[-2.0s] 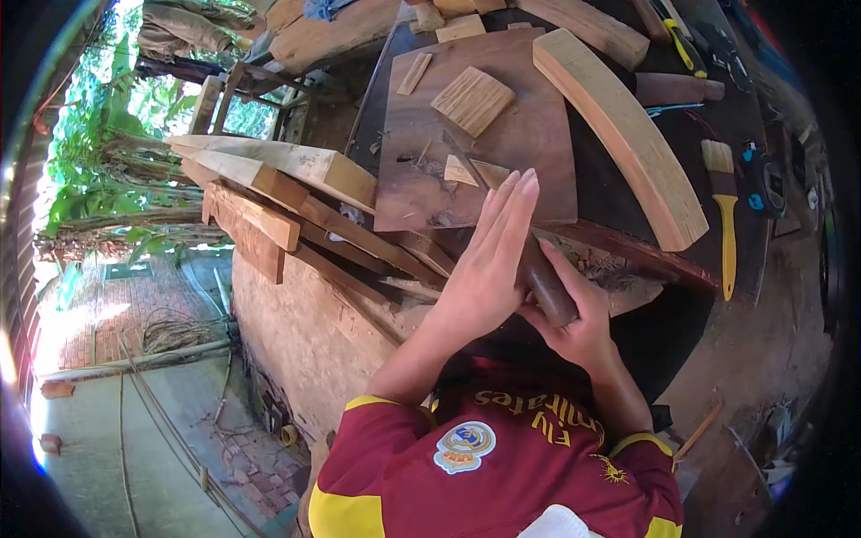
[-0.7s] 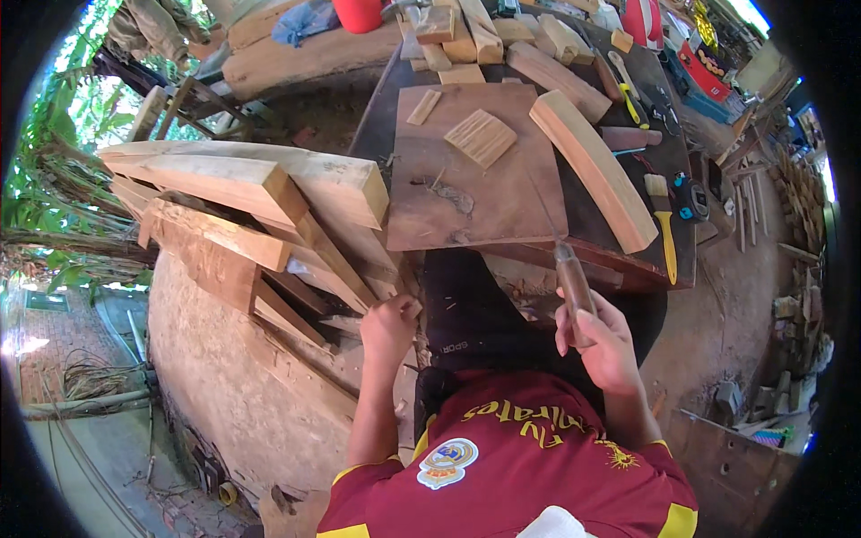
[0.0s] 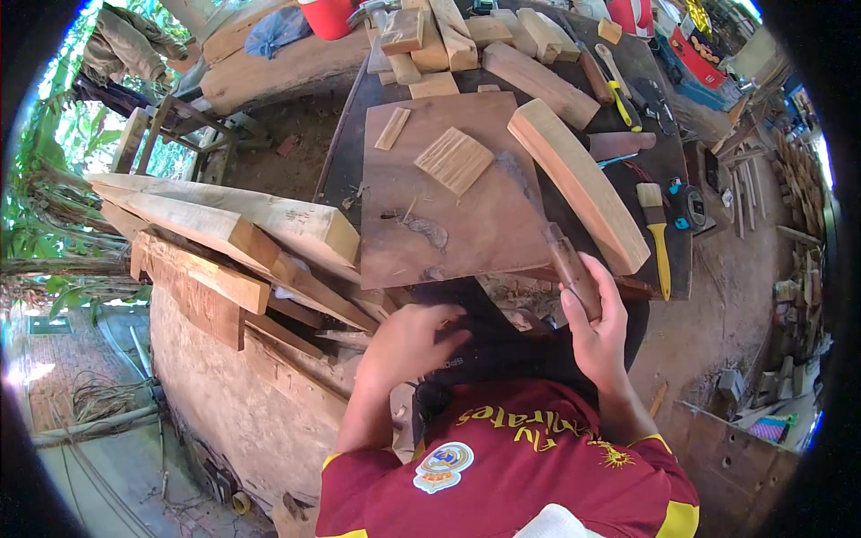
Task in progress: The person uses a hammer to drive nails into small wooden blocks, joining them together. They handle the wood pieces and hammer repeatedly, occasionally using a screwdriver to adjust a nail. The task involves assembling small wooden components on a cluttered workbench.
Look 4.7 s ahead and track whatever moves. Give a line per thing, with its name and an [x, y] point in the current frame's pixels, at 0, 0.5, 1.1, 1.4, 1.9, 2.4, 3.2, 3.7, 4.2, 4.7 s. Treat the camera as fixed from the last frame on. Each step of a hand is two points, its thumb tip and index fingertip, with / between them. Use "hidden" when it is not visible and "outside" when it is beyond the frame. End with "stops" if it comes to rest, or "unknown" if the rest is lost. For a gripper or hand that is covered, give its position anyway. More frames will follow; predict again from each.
claw hammer: [394, 51] [394, 51] [394, 51] [394, 51] [394, 51] [394, 51] [394, 51] [395, 48] [375, 30] outside
wooden-handled chisel: [554, 237] [548, 210] [532, 194] [502, 172] [491, 177] stops
flat square wood block: [453, 160] [453, 160] [460, 186] [456, 246] [463, 241] [461, 232] [475, 237] [502, 250] [500, 246] [491, 242]
small thin wood strip: [393, 128] [399, 115] [366, 121] stops
left hand: [464, 337]/[458, 311] [409, 132]/[398, 120] [471, 205]/[443, 157] [467, 259]/[433, 226] [465, 250]/[448, 229] [467, 237]/[444, 220] [481, 245]/[462, 231] [491, 261]/[483, 245] [486, 263]/[481, 241] [492, 247]/[475, 237]
right hand: [568, 293]/[582, 257] [555, 270]/[576, 232] [545, 250]/[565, 210] [531, 223]/[542, 194] [665, 277]/[676, 270] [619, 81]/[620, 75] [448, 40]/[460, 40] [408, 25]/[415, 14] [385, 47]/[394, 42] outside

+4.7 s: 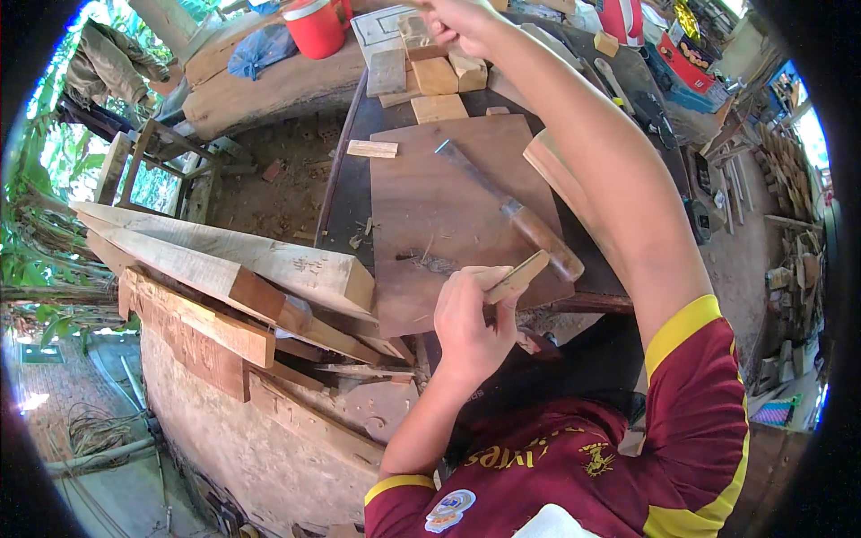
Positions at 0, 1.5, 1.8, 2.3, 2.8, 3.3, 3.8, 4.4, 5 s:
claw hammer: [422, 7] [700, 314] [683, 300] [640, 325] [650, 317] [619, 305] [649, 305] [609, 323] [652, 330]
right hand: outside/[413, 10] [673, 332]/[652, 309] [664, 320]/[641, 301] [624, 331]/[608, 327] [654, 300]/[629, 290] [613, 307]/[598, 305] [656, 314]/[623, 303] [605, 342]/[594, 325] [660, 333]/[628, 315]

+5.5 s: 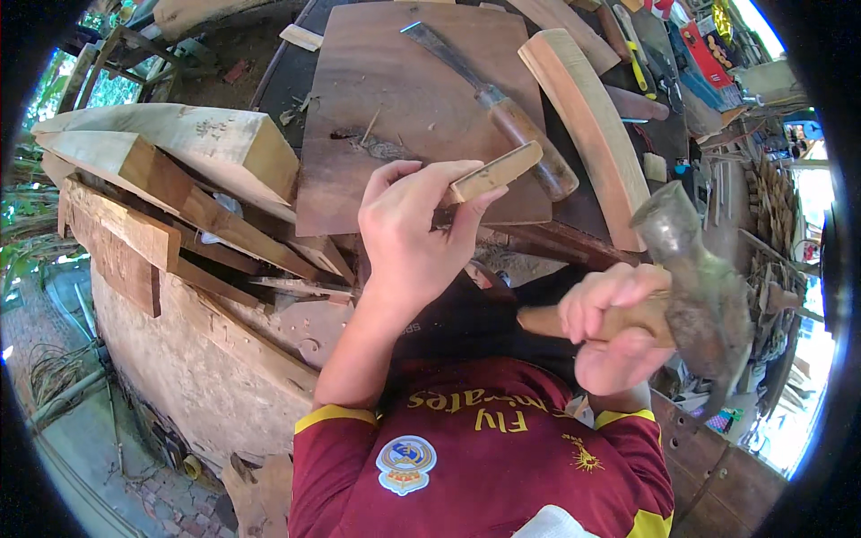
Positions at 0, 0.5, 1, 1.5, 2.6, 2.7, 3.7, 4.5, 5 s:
claw hammer: [652, 316] [577, 257] [665, 291] [592, 236] [616, 276] [601, 270] [572, 267] [634, 283] [598, 238]
flat square wood block: [494, 174] [488, 160] [501, 160] [492, 162] [488, 163] [488, 164] [468, 175] [494, 163] [489, 149]
left hand: [486, 188]/[473, 169] [483, 189]/[461, 162] [477, 189]/[464, 165] [478, 188]/[464, 161] [455, 199]/[456, 166] [455, 199]/[456, 166] [476, 226]/[447, 129] [452, 168]/[449, 139] [450, 167]/[451, 126]
right hand: [597, 324]/[581, 277] [559, 252]/[548, 243] [640, 299]/[602, 256] [598, 247]/[574, 236] [586, 263]/[563, 256] [583, 263]/[562, 255] [566, 264]/[548, 248] [665, 283]/[608, 257] [631, 196]/[573, 204]

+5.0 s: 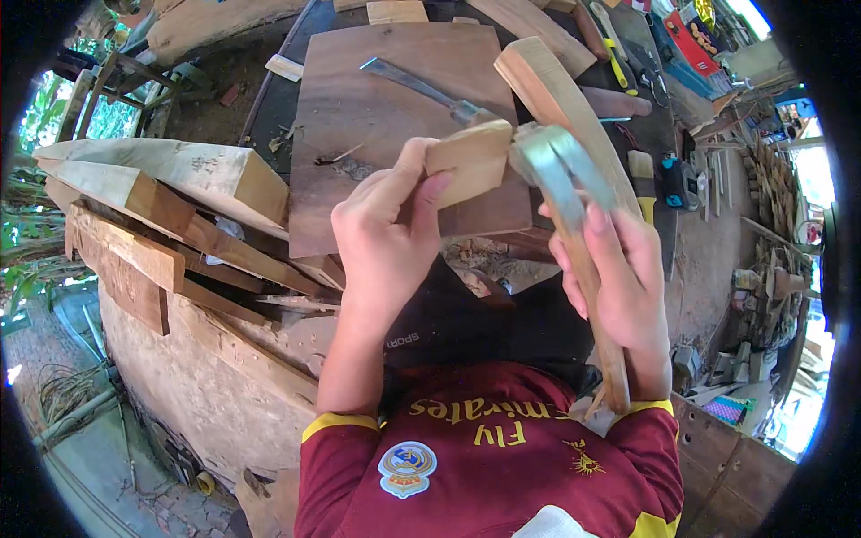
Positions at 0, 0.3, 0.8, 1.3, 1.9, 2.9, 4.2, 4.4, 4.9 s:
claw hammer: [576, 242] [659, 231] [616, 225] [637, 244] [590, 277] [596, 266] [633, 293] [709, 318] [652, 311]
flat square wood block: [467, 163] [488, 174] [495, 184] [480, 181] [468, 179] [470, 197] [457, 187] [451, 181] [446, 162]
left hand: [431, 182]/[428, 144] [454, 183]/[451, 152] [458, 196]/[458, 171] [449, 189]/[444, 169] [446, 204]/[456, 191] [483, 246]/[449, 135] [467, 223]/[440, 149] [463, 219]/[434, 145] [466, 193]/[438, 125]
right hand: [604, 198]/[551, 209] [667, 218]/[617, 203] [621, 232]/[605, 200] [641, 255]/[605, 231] [554, 300]/[561, 265] [574, 272]/[554, 244] [619, 306]/[611, 286] [731, 293]/[724, 272] [647, 297]/[645, 295]

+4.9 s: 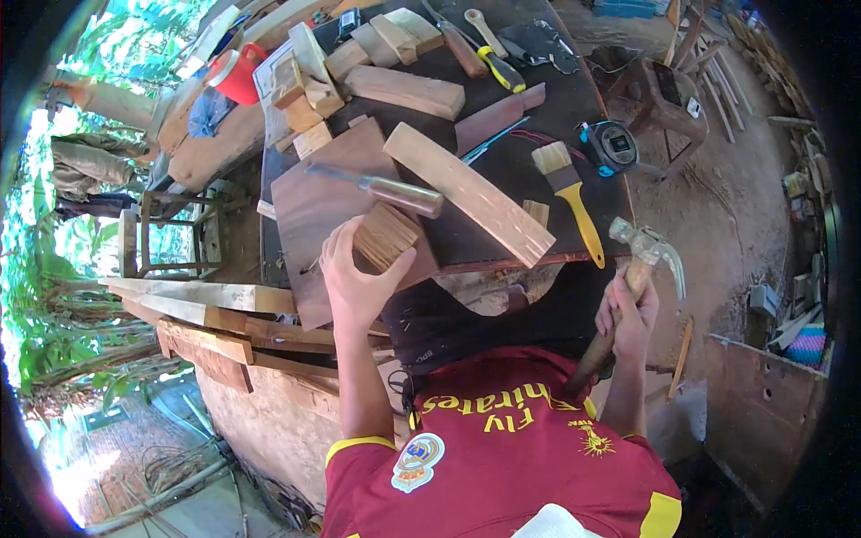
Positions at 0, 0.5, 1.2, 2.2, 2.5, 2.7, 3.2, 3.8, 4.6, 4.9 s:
claw hammer: [630, 289] [617, 276] [638, 295] [635, 289] [638, 291] [639, 290] [641, 269] [644, 270] [647, 268] [656, 268]
wooden-handled chisel: [373, 186] [373, 186] [373, 186] [417, 180] [424, 171] [413, 161] stops
flat square wood block: [385, 237] [424, 195] [523, 153] stops
left hand: [405, 254]/[364, 217] [445, 219]/[395, 167] [445, 188]/[401, 140] [441, 197]/[417, 176] [431, 185]/[409, 155] [416, 181]/[391, 149] [380, 153]/[363, 131] [422, 46]/[391, 50] [397, 69]/[361, 25] [384, 51]/outside
right hand: [619, 277]/[617, 275] [608, 257]/[606, 260] [635, 268]/[634, 268] [629, 270]/[627, 270] [629, 274]/[628, 273] [630, 272]/[629, 273] [643, 249]/[631, 270] [643, 241]/[637, 268] [645, 240]/[638, 264] [654, 240]/[646, 266]

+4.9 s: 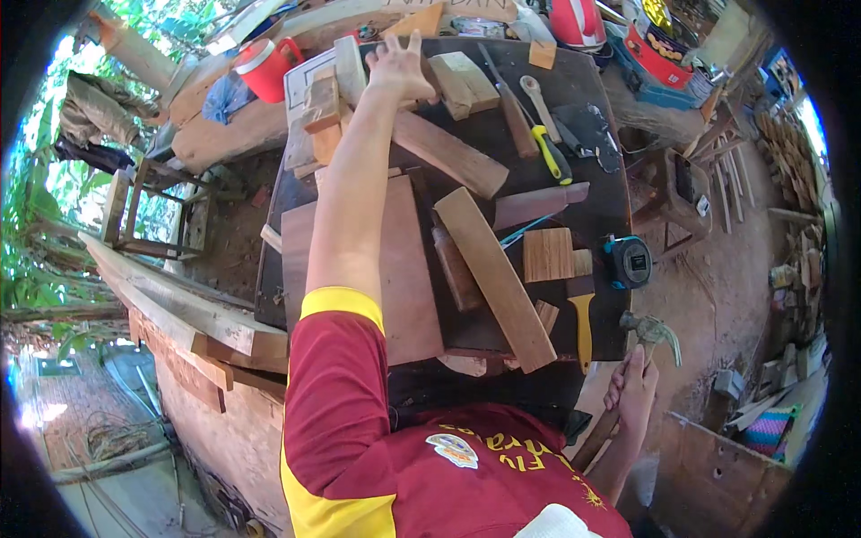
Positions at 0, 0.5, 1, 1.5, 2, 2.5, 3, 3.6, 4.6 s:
claw hammer: [635, 370] [634, 366] [631, 364] [626, 370] [561, 396] [343, 394] [214, 427] [242, 415] [247, 401]
thick angled wood block: [417, 81] [384, 135] [322, 267] [346, 245] [332, 267] stops
yellow-handled paintbrush: [581, 304] [581, 304] [581, 304] [581, 304] [581, 304] [581, 304] [615, 298] [310, 381] [405, 394]
left hand: [429, 95]/[410, 27] [395, 178]/[357, 93] [347, 255]/[290, 215] [382, 258]/[310, 201] [542, 456]/[559, 424] [429, 456]/[414, 429] [285, 451]/[261, 433] [302, 433]/[280, 417] [304, 426]/[285, 410]
right hand: [640, 346]/[627, 366] [645, 338]/[629, 356] [642, 335]/[628, 351] [635, 343]/[623, 352] [536, 401]/[559, 365] [605, 327]/[622, 323] [660, 314]/[668, 312] [349, 363]/[353, 345] [429, 373]/[433, 372]

